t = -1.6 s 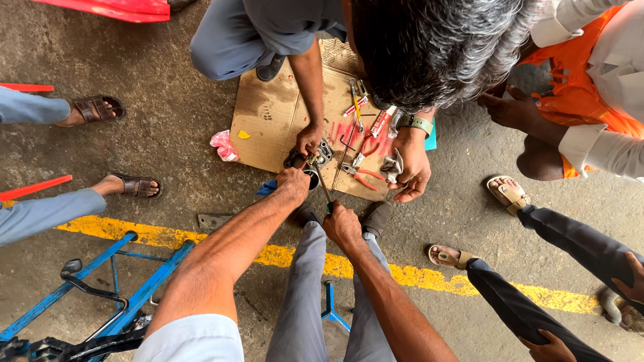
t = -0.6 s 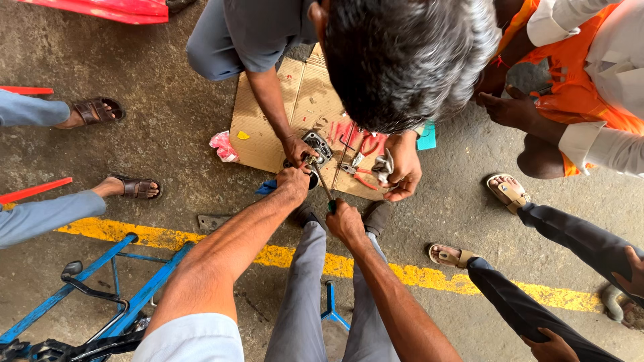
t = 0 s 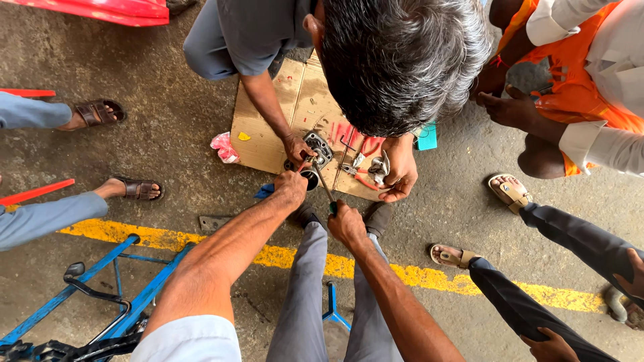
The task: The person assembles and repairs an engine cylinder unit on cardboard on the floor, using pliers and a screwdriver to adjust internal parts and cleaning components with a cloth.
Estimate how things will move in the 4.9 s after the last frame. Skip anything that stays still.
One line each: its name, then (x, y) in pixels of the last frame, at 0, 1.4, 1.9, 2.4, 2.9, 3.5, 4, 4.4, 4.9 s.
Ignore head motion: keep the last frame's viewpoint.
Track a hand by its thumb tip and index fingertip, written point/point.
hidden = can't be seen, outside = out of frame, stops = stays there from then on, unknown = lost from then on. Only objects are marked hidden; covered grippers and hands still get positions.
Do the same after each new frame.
green-handled long screwdriver: (327, 192) (330, 190) (330, 192) (332, 195) (334, 202) (334, 224) (318, 214) (304, 209) (304, 211)
blue-handled screwdriver: (301, 167) (303, 166) (301, 167) (294, 173) (281, 230) (293, 264) (304, 241) (312, 230) (309, 237)
blue cloth: (265, 191) (266, 187) (268, 191) (262, 202) (276, 262) (293, 293) (279, 260) (284, 232) (293, 232)
left hand: (294, 198)/(292, 189) (296, 192)/(294, 184) (299, 189)/(298, 182) (292, 193)/(291, 188) (280, 240)/(278, 232) (298, 271)/(292, 265) (300, 247)/(299, 238) (304, 235)/(309, 228) (299, 231)/(292, 231)
right hand: (333, 213)/(337, 208) (335, 211)/(338, 206) (338, 212)/(341, 205) (339, 217)/(344, 206) (344, 223)/(349, 214) (346, 238)/(350, 230) (343, 221)/(339, 212) (332, 209)/(324, 200) (334, 206)/(329, 200)

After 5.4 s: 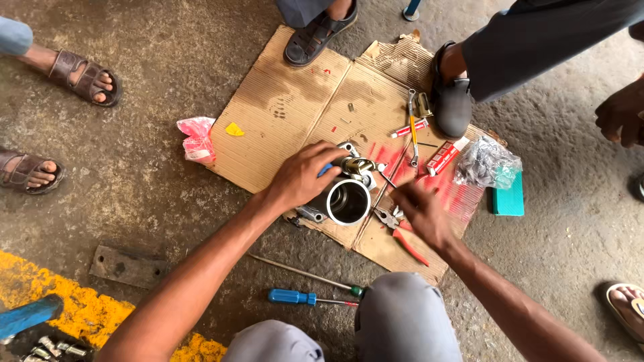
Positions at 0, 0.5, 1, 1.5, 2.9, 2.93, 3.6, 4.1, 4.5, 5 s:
blue cloth: (326, 169) (354, 164) (341, 167) (354, 184) (347, 180) (347, 180) (345, 182) (345, 188) (344, 184) (341, 190)
left hand: (339, 170)/(345, 153) (374, 172)/(377, 153) (353, 167)/(356, 159) (362, 186)/(359, 168) (351, 184)/(357, 155) (351, 184)/(357, 155) (349, 186)/(357, 158) (347, 190)/(357, 165) (346, 191)/(355, 177) (342, 203)/(348, 184)
right hand: (396, 200)/(395, 197) (390, 167)/(385, 162) (383, 185)/(378, 161) (385, 177)/(376, 160) (373, 174)/(371, 147) (373, 174)/(371, 147) (372, 178)/(379, 156) (371, 185)/(385, 161) (385, 183)/(389, 167) (367, 133)/(356, 130)

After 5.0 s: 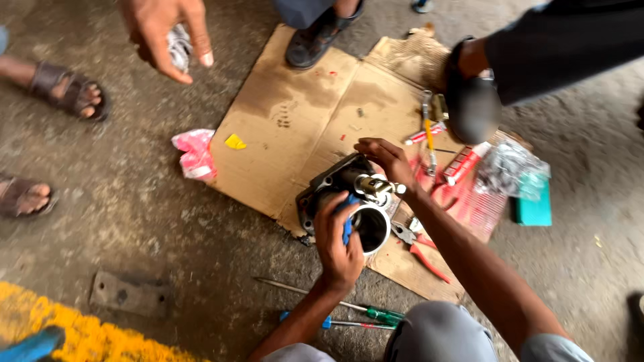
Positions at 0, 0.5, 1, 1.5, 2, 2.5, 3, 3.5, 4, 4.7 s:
metal engine cylinder unit: (347, 204) (344, 198) (340, 213) (330, 203) (330, 177) (336, 173) (332, 169) (328, 161) (323, 155) (321, 165)
blue cloth: (347, 216) (316, 191) (323, 227) (308, 223) (307, 136) (319, 128) (309, 121) (283, 115) (279, 155) (288, 130)
left hand: (350, 231)/(355, 210) (323, 192)/(333, 182) (330, 226)/(326, 201) (324, 227)/(324, 212) (308, 147)/(311, 140) (312, 138)/(325, 133) (318, 111)/(319, 109) (296, 118)/(299, 115) (309, 97)/(302, 108) (315, 106)/(311, 104)
right hand: (373, 146)/(361, 143) (360, 134)/(341, 156) (355, 150)/(347, 155) (344, 170)/(336, 159) (369, 147)/(356, 142) (369, 154)/(351, 148) (360, 169)/(353, 152) (322, 201)/(346, 158) (306, 210)/(325, 161) (357, 146)/(352, 140)

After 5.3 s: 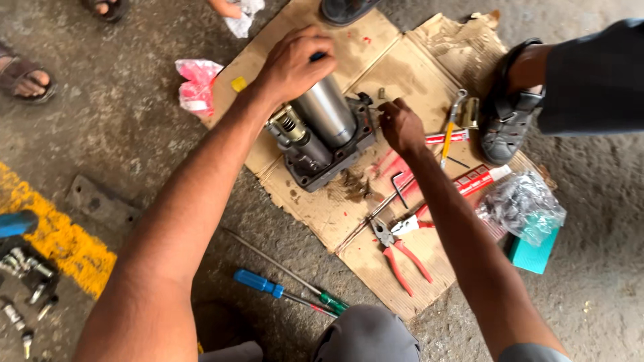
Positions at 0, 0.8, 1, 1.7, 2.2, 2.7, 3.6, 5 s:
metal engine cylinder unit: (324, 129) (318, 130) (314, 128) (318, 121) (317, 122) (316, 125) (304, 111) (309, 124)
blue cloth: (317, 57) (313, 61) (316, 62) hidden hidden hidden (266, 146) (271, 116)
left hand: (330, 61)/(324, 62) (327, 69)/(318, 74) (330, 66)/(323, 68) (330, 60)/(323, 63) (330, 61)/(323, 65) (333, 64)/(323, 70) (275, 111)/(277, 109) (295, 120)/(277, 113)
right hand: (381, 116)/(379, 109) (400, 116)/(400, 107) (360, 126)/(355, 119) (300, 120)/(303, 120) (292, 130)/(296, 133) (293, 127)/(293, 123) (294, 122)/(301, 120) (375, 173)/(379, 165)

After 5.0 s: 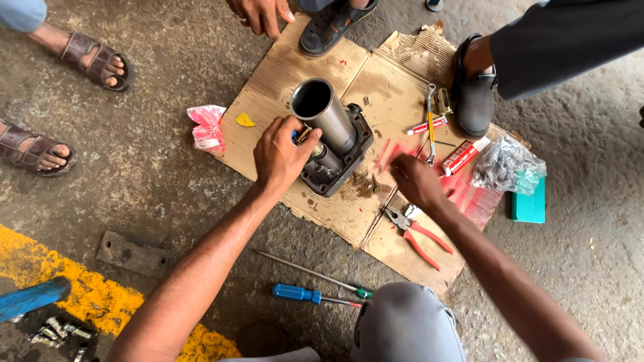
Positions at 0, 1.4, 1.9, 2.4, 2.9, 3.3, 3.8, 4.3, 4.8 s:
metal engine cylinder unit: (331, 136) (344, 136) (343, 135) (340, 134) (343, 125) (342, 123) (342, 122) (342, 121) (329, 142)
blue cloth: (296, 136) (317, 163) (316, 154) (324, 146) hidden hidden hidden hidden (325, 126)
red-handled cutting pliers: (417, 208) (356, 174) (362, 156) (364, 138) (369, 132) (370, 131) (371, 138) (374, 112) (323, 109)
left hand: (319, 134)/(300, 132) (332, 143)/(327, 135) (334, 144)/(326, 134) (348, 143)/(325, 140) (356, 137)/(337, 139) (354, 139)/(335, 138) (356, 137)/(335, 140) (355, 139)/(336, 137) (339, 125)/(321, 112)
right hand: (391, 170)/(392, 164) (341, 179)/(333, 179) (349, 171)/(341, 168) (384, 153)/(381, 149) (391, 142)/(392, 139) (388, 143)/(394, 145) (382, 153)/(380, 147) (386, 126)/(400, 131) (315, 114)/(334, 126)

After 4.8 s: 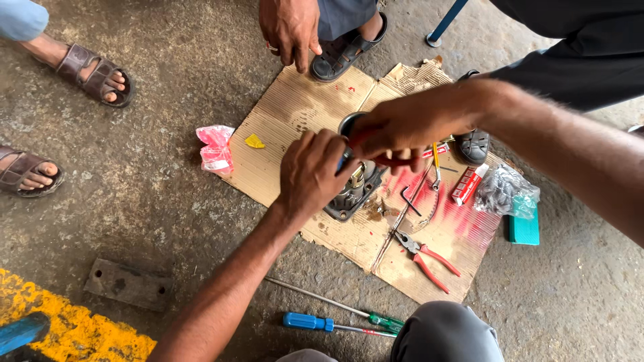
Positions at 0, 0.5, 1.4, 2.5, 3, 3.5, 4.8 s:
metal engine cylinder unit: (354, 176) (354, 176) (359, 163) (358, 162) (358, 160) (358, 161) (370, 165)
blue cloth: (345, 157) (319, 164) (361, 184) (360, 184) (359, 184) (358, 183) (349, 180)
red-handled cutting pliers: (366, 146) (339, 111) (349, 127) (344, 131) (339, 136) (346, 131) (415, 161)
left hand: (360, 157)/(342, 143) (349, 156)/(326, 161) (377, 174)/(358, 175) (376, 171)/(356, 176) (376, 171)/(356, 173) (376, 171)/(355, 173) (374, 178)/(352, 169)
right hand: (352, 150)/(363, 160) (328, 75)/(315, 65) (340, 105)/(319, 84) (336, 120)/(306, 116) (321, 116)/(307, 121) (346, 117)/(328, 119) (431, 190)/(444, 148)

